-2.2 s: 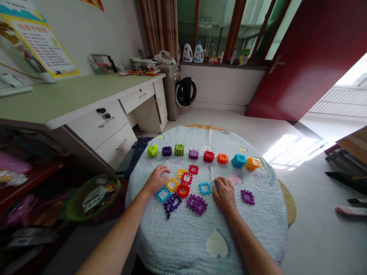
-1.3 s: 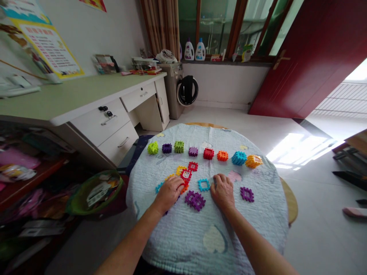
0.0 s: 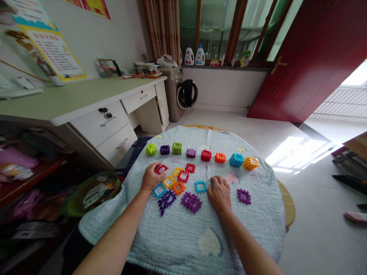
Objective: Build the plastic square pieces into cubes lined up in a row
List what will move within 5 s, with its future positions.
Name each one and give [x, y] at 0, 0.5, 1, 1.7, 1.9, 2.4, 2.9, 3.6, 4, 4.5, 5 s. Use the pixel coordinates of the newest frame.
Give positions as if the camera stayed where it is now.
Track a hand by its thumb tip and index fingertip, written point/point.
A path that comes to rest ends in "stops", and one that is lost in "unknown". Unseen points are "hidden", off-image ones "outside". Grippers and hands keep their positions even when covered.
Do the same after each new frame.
red square frame piece: [161, 169] [159, 168] [160, 168] [180, 173] [184, 175] [185, 175] [184, 174] [187, 167] stops
red square piece with white center: [183, 176] [183, 176] [183, 176] [183, 176] [183, 176] [185, 177] [185, 175] [187, 168] hidden hidden hidden
left hand: [165, 171]/[161, 165] [164, 170]/[160, 164] [165, 170]/[161, 165] [180, 178]/[184, 165] [182, 181]/[190, 170] [182, 180]/[190, 170] [185, 179]/[188, 170] [189, 172]/[189, 161] [191, 170]/[192, 160] [190, 172]/[192, 164] [191, 172]/[192, 164]

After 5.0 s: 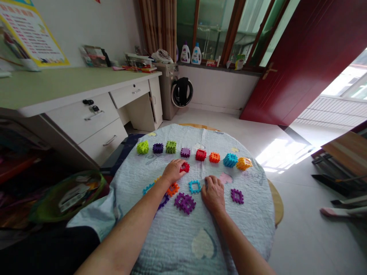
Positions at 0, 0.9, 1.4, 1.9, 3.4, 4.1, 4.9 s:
red square frame piece: [184, 167] [184, 167] [185, 167] [185, 168] [187, 168] [185, 167] [196, 154]
left hand: [185, 172]/[186, 164] [185, 172]/[186, 161] [183, 172]/[188, 159] [182, 173]/[188, 161] [186, 174]/[189, 166] [157, 170]/[159, 168] [156, 171]/[157, 169]
right hand: [205, 186]/[204, 181] [206, 186]/[205, 182] [206, 186]/[204, 181] [206, 186]/[204, 181] [206, 186]/[204, 181] [200, 178]/[199, 172] [195, 162]/[196, 154]

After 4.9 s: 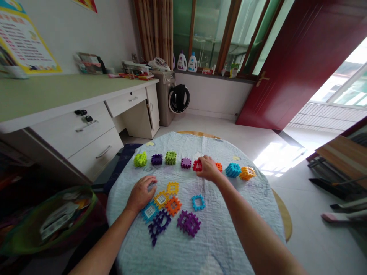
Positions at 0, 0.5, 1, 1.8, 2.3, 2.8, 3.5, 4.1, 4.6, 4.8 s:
dark purple square piece: [161, 220] [161, 220] [161, 220] [161, 220] [161, 220] [161, 220] [161, 220] [161, 220] [164, 219] [185, 195]
left hand: [155, 186]/[157, 184] [155, 186]/[157, 184] [155, 187]/[158, 182] [158, 180]/[158, 177] stops
right hand: [197, 174]/[197, 165] [203, 169]/[203, 160] [205, 190]/[202, 187] [206, 191]/[202, 190] [205, 191]/[202, 190] [206, 192]/[202, 190] [206, 192]/[202, 190] [180, 206]/[176, 203] [168, 220]/[161, 219] [185, 195]/[181, 190]

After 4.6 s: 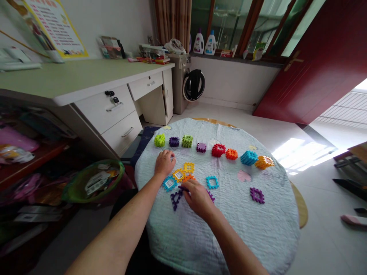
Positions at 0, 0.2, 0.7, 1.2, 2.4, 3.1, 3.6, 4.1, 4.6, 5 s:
dark purple square piece: [182, 191] [200, 174] [206, 168] [203, 167] [201, 146] [200, 146] [175, 138] [172, 140] [171, 140] [174, 140]
right hand: [186, 191]/[180, 189] [201, 174]/[198, 169] [211, 167]/[209, 161] [202, 169]/[203, 162] [210, 155]/[207, 151] [203, 150]/[201, 145] [179, 141]/[177, 135] [174, 142]/[173, 138] [174, 142]/[171, 138] [185, 147]/[184, 139]

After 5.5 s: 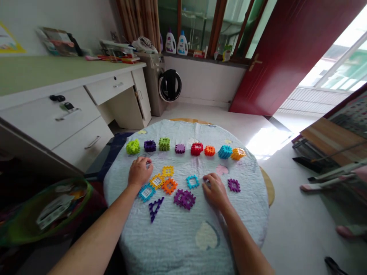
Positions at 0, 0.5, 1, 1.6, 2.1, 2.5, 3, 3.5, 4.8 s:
purple square piece: [234, 185] [234, 185] [233, 186] [185, 198] [167, 206] [171, 205] [173, 196] [183, 169] [183, 169]
left hand: [150, 164]/[150, 163] [150, 164]/[150, 163] [150, 164]/[150, 164] [150, 165]/[151, 164] [162, 195]/[167, 184] [172, 219]/[177, 195] [173, 207]/[177, 190] [184, 176]/[183, 166] [146, 168]/[148, 164]
right hand: [205, 184]/[203, 180] [205, 183]/[202, 180] [233, 191]/[229, 179] [181, 204]/[183, 190] [168, 212]/[165, 186] [213, 179]/[212, 172] [214, 181]/[211, 177] [215, 181]/[211, 179] [184, 174]/[181, 161]

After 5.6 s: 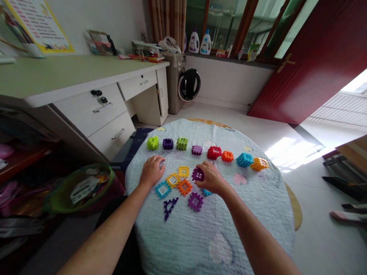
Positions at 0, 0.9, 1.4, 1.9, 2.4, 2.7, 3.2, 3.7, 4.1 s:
purple square piece: [198, 175] [197, 159] [194, 147] [194, 148] [197, 148] stops
purple square window piece: [196, 202] [198, 161] hidden hidden hidden hidden hidden hidden hidden
blue square piece with white center: [162, 189] [162, 189] [162, 189] [162, 189] [162, 189] [162, 189] [162, 189] [166, 180] [173, 179]
left hand: [163, 166]/[165, 161] [163, 166]/[165, 161] [163, 166]/[165, 162] [163, 166]/[165, 161] [163, 166]/[164, 161] [163, 166]/[165, 161] [161, 165]/[163, 163] [168, 169]/[167, 163] [170, 173]/[169, 163]
right hand: [196, 184]/[196, 173] [196, 173]/[196, 164] [196, 152]/[195, 145] [197, 154]/[195, 147] [204, 177]/[201, 166] [213, 198]/[205, 184] [169, 198]/[168, 190] [169, 185]/[166, 183] [180, 177]/[178, 178]

